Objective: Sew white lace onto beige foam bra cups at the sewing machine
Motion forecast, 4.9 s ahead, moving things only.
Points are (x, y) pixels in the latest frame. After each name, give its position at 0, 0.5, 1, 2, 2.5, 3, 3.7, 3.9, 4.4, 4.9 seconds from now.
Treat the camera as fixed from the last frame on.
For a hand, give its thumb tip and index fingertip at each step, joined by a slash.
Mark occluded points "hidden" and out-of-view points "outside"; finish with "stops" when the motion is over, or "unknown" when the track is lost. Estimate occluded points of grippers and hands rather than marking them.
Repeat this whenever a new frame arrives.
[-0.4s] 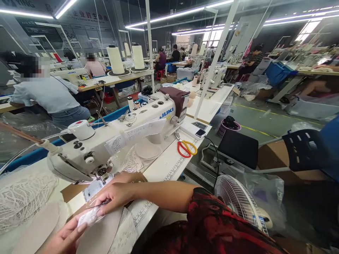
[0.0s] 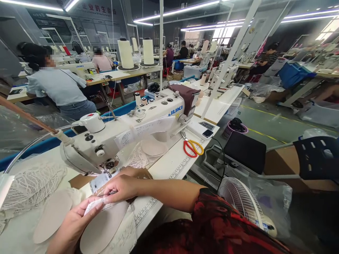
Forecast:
beige foam bra cup with white lace: (107, 226) (102, 235) (95, 238) (95, 239) (98, 239) (117, 231) (117, 226) stops
beige foam bra cup with white lace: (53, 215) (53, 215) (53, 215) (53, 215) (66, 206) (81, 232) (84, 244) (86, 243) (92, 230) (92, 234)
black thread snips: (108, 193) (110, 196) (109, 195) (105, 198) (99, 218) (118, 190) (96, 196) (101, 193) (108, 190) (102, 193)
left hand: (104, 199)/(107, 195) (101, 209)/(107, 198) (96, 211)/(102, 210) (98, 210)/(103, 216) (66, 203)/(63, 193) (78, 207)/(82, 208) (95, 210)/(96, 205) (93, 210)/(98, 210) (78, 227)/(83, 219) (92, 210)/(95, 204)
right hand: (104, 203)/(107, 199) (103, 205)/(103, 205) (100, 207)/(103, 203) (97, 206)/(100, 207) (110, 222)/(99, 234) (114, 198)/(113, 201) (85, 209)/(94, 209) (90, 202)/(94, 201) (102, 202)/(109, 202) (92, 202)/(104, 202)

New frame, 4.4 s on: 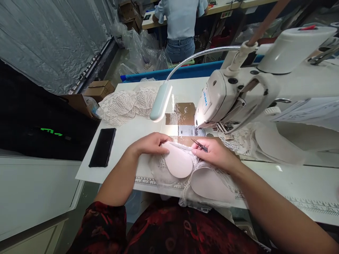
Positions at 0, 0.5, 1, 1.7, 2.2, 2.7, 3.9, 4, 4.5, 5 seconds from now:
beige foam bra cup with white lace: (177, 162) (179, 166) (178, 165) (179, 167) (179, 168) (179, 170) (177, 169) (177, 169) (177, 171) (181, 164)
black thread snips: (200, 145) (198, 145) (197, 141) (197, 147) (197, 149) (196, 148) (197, 148) (196, 149) (193, 150) (201, 149)
left hand: (172, 153)/(173, 149) (186, 151)/(184, 147) (188, 149)/(186, 150) (188, 150)/(184, 154) (189, 153)/(185, 156) (189, 151)/(190, 152) (187, 153)/(183, 154) (187, 153)/(181, 155) (185, 157)/(188, 153) (171, 151)/(178, 141)
right hand: (192, 150)/(195, 155) (188, 145)/(194, 152) (195, 140)/(188, 140) (189, 148)/(187, 149) (189, 151)/(187, 149) (188, 150)/(185, 146) (189, 150)/(187, 151) (189, 151)/(185, 150) (185, 152)/(182, 148) (194, 149)/(192, 150)

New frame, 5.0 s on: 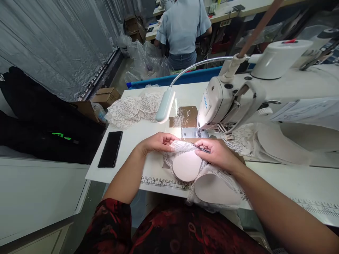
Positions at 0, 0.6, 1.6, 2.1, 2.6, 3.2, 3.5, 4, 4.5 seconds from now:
beige foam bra cup with white lace: (216, 190) (216, 190) (145, 108) (151, 106) stops
beige foam bra cup with white lace: (185, 164) (186, 163) (122, 111) stops
black thread snips: (203, 149) (240, 169) (226, 169) (219, 168) (276, 192) (287, 167) (296, 173) stops
beige foam bra cup with white lace: hidden hidden hidden hidden hidden (224, 167) (216, 175) (214, 177) (213, 177)
beige foam bra cup with white lace: (278, 145) (278, 145) (278, 145) (278, 145) (288, 146) (222, 164) (213, 172) (212, 172) (210, 174)
left hand: (176, 152)/(182, 142) (187, 163)/(184, 152) (125, 114)/(122, 103) (157, 139)/(159, 129) (275, 165)/(296, 153) (228, 178)/(230, 172) (211, 180)/(215, 165) (209, 182)/(218, 169) (205, 178)/(203, 179)
right hand: (198, 150)/(195, 151) (222, 177)/(222, 169) (155, 116)/(148, 110) (225, 171)/(209, 160) (270, 192)/(260, 183) (296, 173)/(293, 160) (250, 180)/(242, 168) (221, 182)/(218, 188) (234, 172)/(223, 179)

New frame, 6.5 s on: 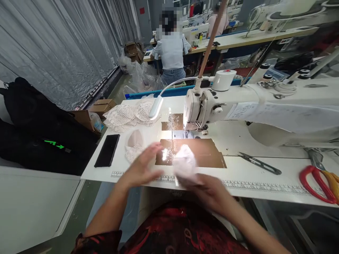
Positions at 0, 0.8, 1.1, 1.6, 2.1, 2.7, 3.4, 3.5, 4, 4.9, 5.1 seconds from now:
beige foam bra cup with white lace: (185, 165) (189, 188) (188, 177) (184, 175) (183, 158) (182, 172) (183, 175) (183, 174) (187, 175) (175, 141) (178, 143)
left hand: (158, 171)/(162, 150) (181, 190)/(187, 176) (176, 182)/(178, 179) (169, 158)/(176, 169) (187, 176)/(187, 166) (181, 178)/(182, 168) (181, 170)/(182, 176) (181, 170)/(180, 177) (186, 175)/(185, 174) (190, 148)/(187, 153) (188, 148)/(185, 152)
right hand: (187, 189)/(187, 192) (186, 190)/(185, 189) (191, 180)/(190, 161) (195, 171)/(196, 178) (196, 160)/(197, 165) (185, 172)/(188, 178) (187, 170)/(187, 171) (186, 171)/(184, 166) (188, 167)/(190, 174) (196, 145)/(190, 148) (193, 150)/(189, 153)

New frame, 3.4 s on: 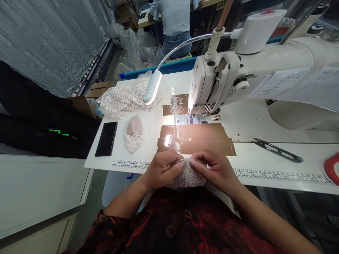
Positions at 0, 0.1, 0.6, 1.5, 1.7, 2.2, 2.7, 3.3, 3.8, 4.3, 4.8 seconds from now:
beige foam bra cup with white lace: (187, 174) (187, 173) (191, 175) (177, 130) (181, 131) (181, 122) (181, 118) (172, 123) (153, 134) (153, 134) (154, 130)
beige foam bra cup with white lace: (134, 133) (134, 133) (134, 133) (134, 133) (134, 133) (134, 133) (134, 133) (134, 133) (134, 134) (167, 157) (185, 166)
left hand: (184, 163)/(185, 168) (184, 162)/(183, 169) (190, 168)/(188, 166) (195, 135)/(190, 140) (192, 136)/(189, 139) (191, 127)/(194, 124) (190, 123)/(193, 120) (183, 126)/(182, 118) (125, 132)/(124, 133) (156, 163)/(159, 162) (172, 147)/(172, 140)
right hand: (191, 162)/(191, 162) (190, 163)/(188, 158) (192, 160)/(195, 165) (202, 132)/(194, 135) (198, 136)/(194, 140) (202, 131)/(192, 129) (204, 132)/(193, 129) (200, 130)/(191, 126) (198, 130)/(192, 128) (169, 157)/(166, 130) (193, 151)/(187, 148)

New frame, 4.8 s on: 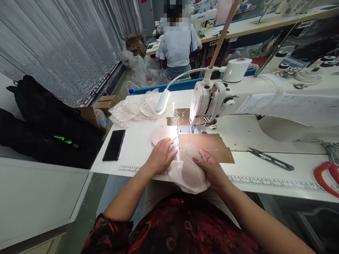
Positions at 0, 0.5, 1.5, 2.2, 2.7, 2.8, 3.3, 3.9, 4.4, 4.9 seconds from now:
beige foam bra cup with white lace: (162, 137) (141, 136) stops
beige foam bra cup with white lace: (189, 170) (194, 155) (190, 170) (186, 164) (194, 172) (193, 176) (192, 176) (194, 179) (179, 133) (182, 140)
left hand: (176, 152)/(176, 146) (178, 176)/(179, 146) (174, 165)/(177, 163) (185, 166)/(188, 157) (182, 172)/(181, 154) (190, 176)/(187, 164) (192, 166)/(190, 169) (190, 156)/(187, 161) (187, 135)/(185, 142) (195, 142)/(195, 145)
right hand: (196, 154)/(190, 153) (200, 173)/(198, 172) (198, 163)/(202, 156) (196, 162)/(196, 165) (195, 167)/(198, 168) (192, 167)/(194, 170) (194, 162)/(197, 168) (196, 155)/(196, 158) (208, 140)/(205, 140) (201, 144)/(195, 144)

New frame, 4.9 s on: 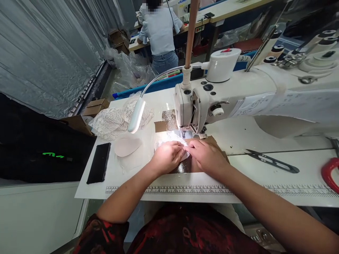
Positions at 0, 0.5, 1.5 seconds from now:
beige foam bra cup with white lace: (173, 148) (171, 140) (176, 157)
left hand: (186, 152)/(187, 154) (182, 144)/(186, 139) (176, 167)/(185, 168)
right hand: (194, 152)/(187, 151) (194, 147)/(185, 142) (192, 147)/(186, 145)

